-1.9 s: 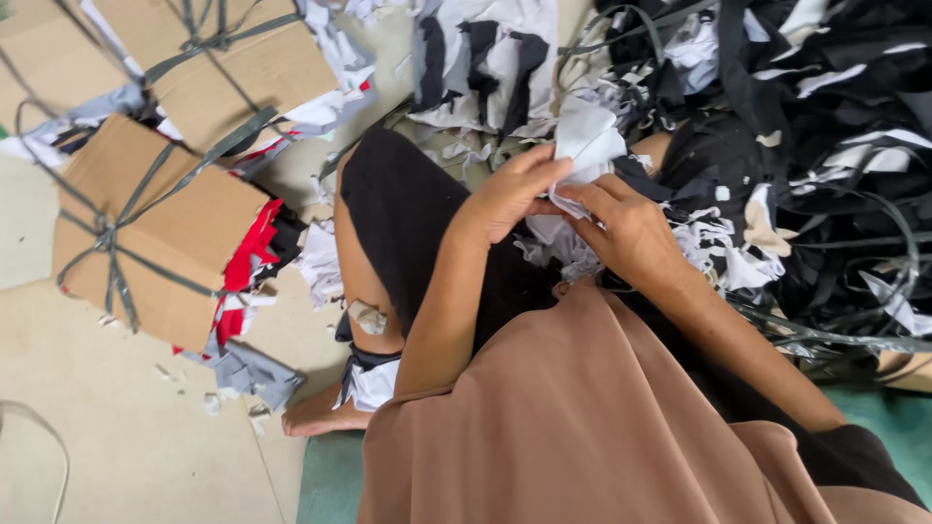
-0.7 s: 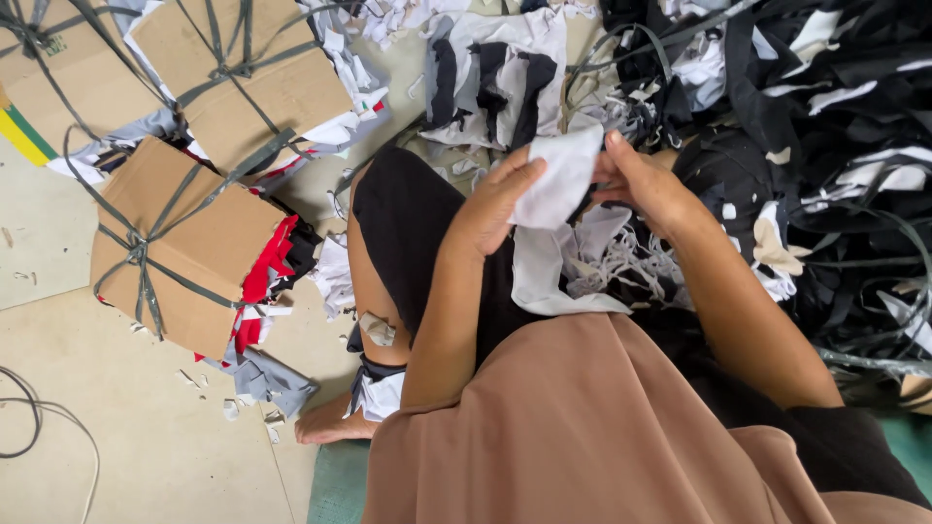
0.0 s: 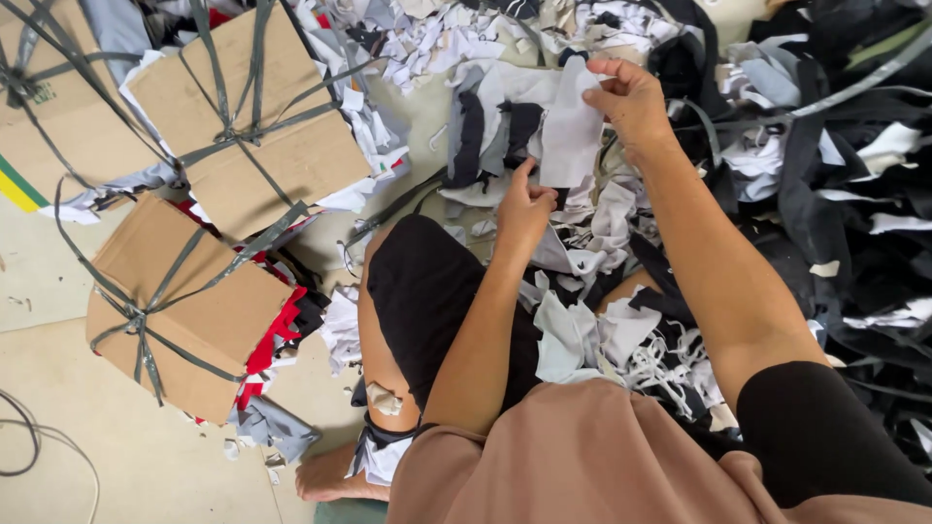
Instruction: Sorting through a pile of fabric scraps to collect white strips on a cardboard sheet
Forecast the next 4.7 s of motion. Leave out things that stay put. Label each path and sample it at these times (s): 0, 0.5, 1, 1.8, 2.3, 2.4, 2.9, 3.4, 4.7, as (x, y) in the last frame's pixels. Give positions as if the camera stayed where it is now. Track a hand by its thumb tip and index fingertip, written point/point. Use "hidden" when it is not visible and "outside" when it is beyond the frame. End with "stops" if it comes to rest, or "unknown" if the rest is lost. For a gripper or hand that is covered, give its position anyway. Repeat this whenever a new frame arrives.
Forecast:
white rectangular fabric strip: (571, 124) (578, 100) stops
wide white fabric piece: hidden hidden (574, 264) (553, 175) (514, 124) (515, 118) (519, 133) (518, 112) (526, 169)
left hand: (547, 195)/(530, 160) (538, 190)/(538, 166) (554, 215)/(564, 197) (548, 223)/(546, 194) (492, 161)/(477, 135) (492, 160)/(482, 140) (486, 162)/(492, 143) (502, 172)/(511, 153) (621, 327)/(623, 329)
right hand: (584, 92)/(586, 68) (533, 153)/(550, 105) (593, 230)/(595, 228) (565, 152)/(581, 120) (557, 150)/(531, 116) (552, 167)/(521, 142) (523, 184)/(530, 175) (498, 173)/(495, 126) (639, 277)/(651, 278)

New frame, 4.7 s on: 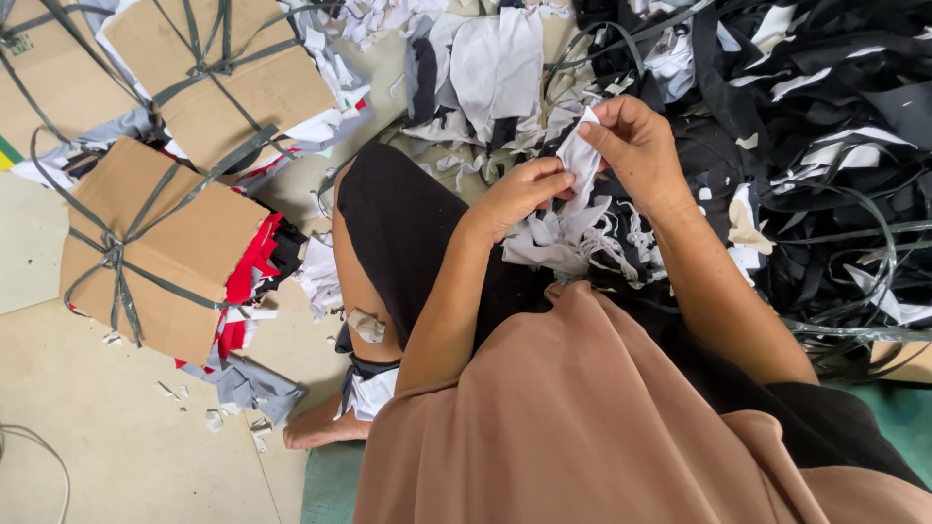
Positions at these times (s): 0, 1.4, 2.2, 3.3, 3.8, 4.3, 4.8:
pale white fabric piece: (578, 163) (598, 181) (477, 87) (463, 61) stops
cardboard sheet with red and blue print: (903, 360) (903, 360) (903, 360) (903, 360) (903, 360) outside outside
left hand: (573, 177)/(577, 185) (538, 178)/(530, 146) (427, 113)/(427, 100) (529, 99)/(539, 82) (879, 266)/(905, 235) (909, 256)/(927, 232) outside
right hand: (582, 126)/(592, 124) (605, 160)/(592, 154) (452, 51)/(443, 55) (527, 115)/(522, 101) (884, 257)/(901, 238) (921, 334)/(922, 358) outside

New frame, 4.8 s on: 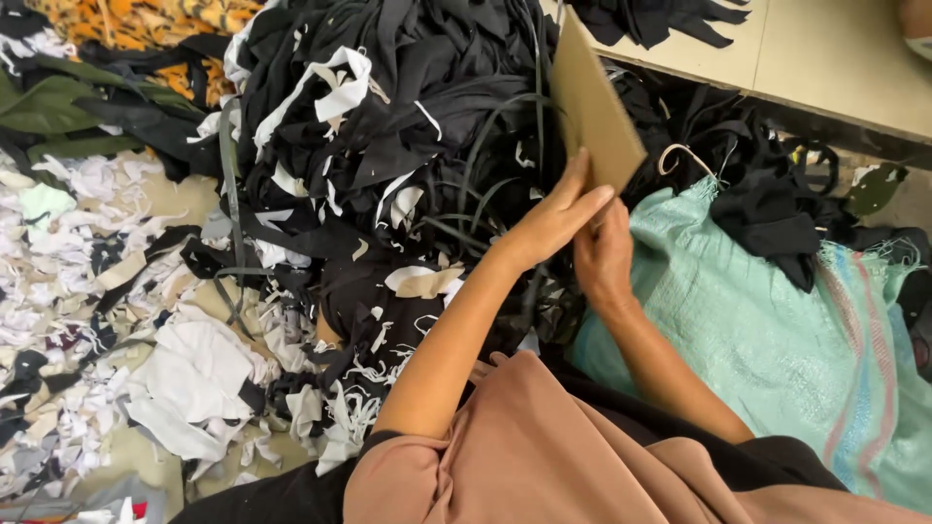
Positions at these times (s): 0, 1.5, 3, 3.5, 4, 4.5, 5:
cardboard sheet with red and blue print: (594, 109) (202, 283) (172, 394) (176, 398) (183, 405) stops
left hand: (613, 183)/(591, 144) (72, 523)/(118, 443) (221, 446)/(193, 452) (244, 439)/(195, 449) (243, 432)/(217, 424) (248, 424)/(244, 408) (219, 468)/(223, 439)
right hand: (581, 218)/(588, 215) (196, 244)/(203, 242) (178, 441)/(153, 419) (200, 417)/(178, 403) (372, 457)/(358, 456) (289, 392)/(296, 387) (278, 374)/(266, 370)

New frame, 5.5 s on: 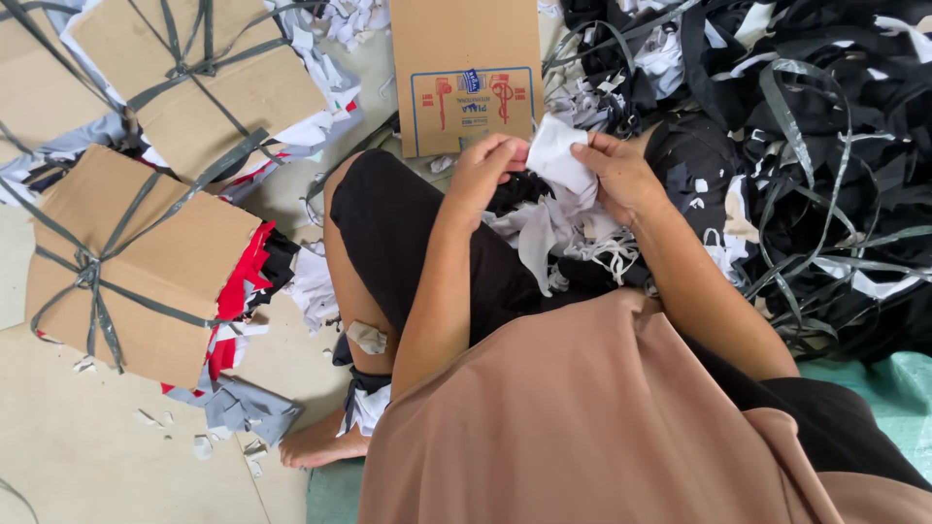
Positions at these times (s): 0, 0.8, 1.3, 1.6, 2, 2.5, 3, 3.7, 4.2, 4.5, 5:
tapered white fabric scrap: (561, 157) (475, 56) (488, 62) (488, 62) (488, 62) (488, 62) (488, 62) (505, 63) (498, 60) (497, 75) (502, 80)
long white fabric strip: hidden hidden hidden hidden (549, 131) (469, 74) (450, 35) stops
left hand: (516, 142)/(526, 143) (491, 150)/(496, 157) (463, 138)/(475, 129) (517, 158)/(518, 151) (548, 147)/(551, 153) (455, 118)/(452, 101) (458, 125)/(452, 111) (480, 64)/(483, 56) (460, 109)/(456, 93) (495, 94)/(494, 77) (508, 106)/(504, 81)
right hand: (569, 148)/(569, 143) (501, 89)/(505, 66) (542, 146)/(535, 152) (552, 187)/(562, 181) (538, 65)/(549, 75) outside/(486, 0) (497, 79)/(513, 72) (522, 27)/(525, 19) (501, 67)/(508, 68) (502, 90)/(523, 77) (501, 91)/(503, 91)

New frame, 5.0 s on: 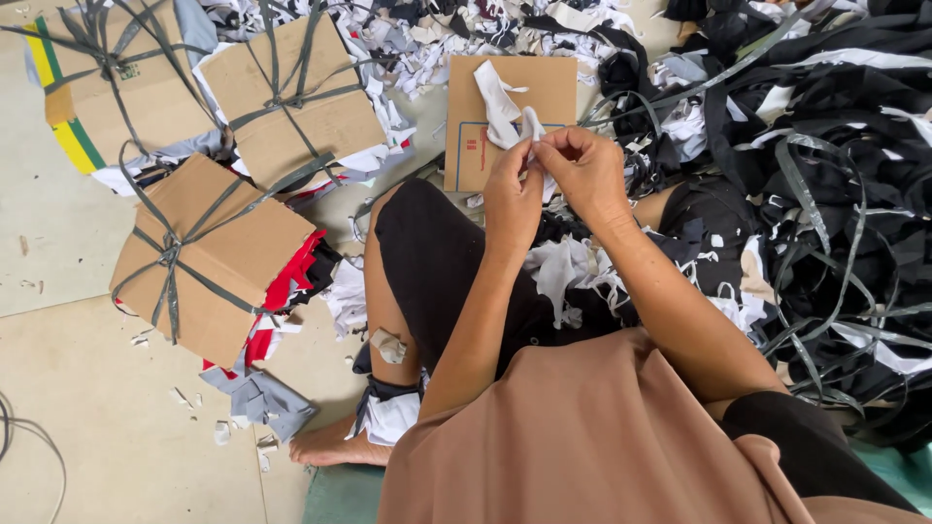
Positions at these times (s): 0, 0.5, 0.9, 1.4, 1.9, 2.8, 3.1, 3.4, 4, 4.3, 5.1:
tapered white fabric scrap: (534, 138) (532, 155) (535, 168) (545, 154) (533, 181) (525, 180) (530, 172) (605, 122) (518, 188) (521, 188) (581, 95)
crumpled white fabric scrap: hidden hidden hidden hidden hidden hidden hidden (499, 170) hidden hidden (481, 162)
left hand: (538, 160)/(536, 139) (528, 165)/(527, 154) (527, 162)/(526, 156) (500, 167)/(503, 151) (522, 165)/(521, 156) (514, 168)/(517, 162) (507, 168)/(511, 163) (478, 170)/(486, 173) (499, 173)/(506, 165) (505, 176)/(509, 172) (468, 166)/(468, 168)
right hand: (533, 147)/(534, 147) (542, 166)/(538, 157) (545, 153)/(545, 153) (564, 139)/(565, 135) (527, 163)/(527, 154) (521, 164)/(519, 166) (542, 147)/(538, 150) (629, 90)/(630, 93) (513, 167)/(528, 167) (514, 169)/(526, 171) (615, 67)/(634, 57)

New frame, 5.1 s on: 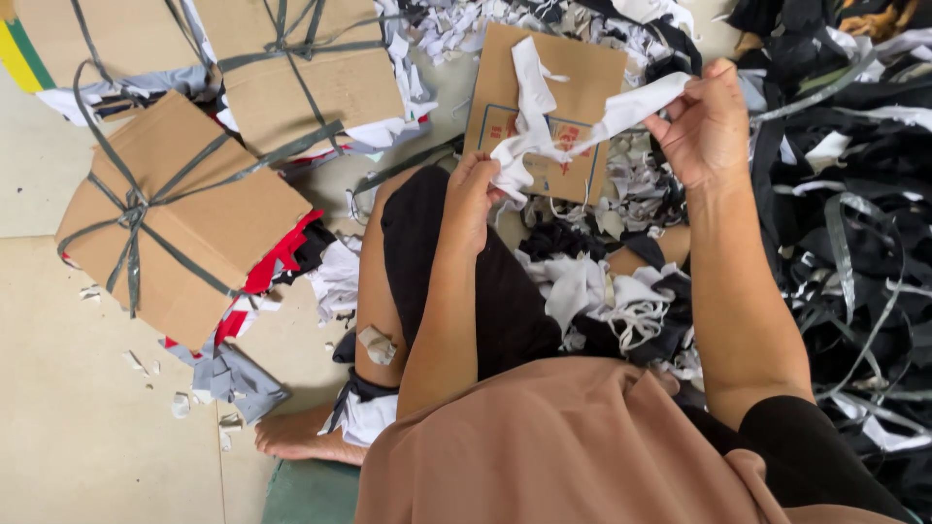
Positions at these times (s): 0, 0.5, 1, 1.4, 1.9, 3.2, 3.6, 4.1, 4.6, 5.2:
tapered white fabric scrap: (633, 108) (572, 112) (562, 99) (562, 99) (562, 99) (562, 99) hidden hidden hidden hidden
crumpled white fabric scrap: (511, 164) (517, 152) (572, 150) (599, 159) (652, 183) (604, 114) (576, 90) (584, 69) stops
small white fabric scrap: hidden hidden hidden hidden hidden (572, 126) (569, 126) (603, 136) (619, 156) (599, 115)
left hand: (496, 166)/(495, 169) (505, 138)/(504, 141) (561, 135)/(562, 135) (592, 136)/(589, 135) (624, 149)/(617, 150) (558, 110)/(558, 106) (554, 111)/(553, 111) (585, 122)/(586, 120) (617, 129)/(618, 122) (552, 124)/(558, 120)
right hand: (684, 88)/(709, 81) (612, 111)/(623, 112) (583, 112)/(563, 96) (613, 127)/(612, 121) (670, 150)/(663, 148) (617, 83)/(613, 80) (605, 52)/(602, 41) (615, 113)/(612, 104) (614, 118)/(617, 114) (622, 56)/(642, 66)

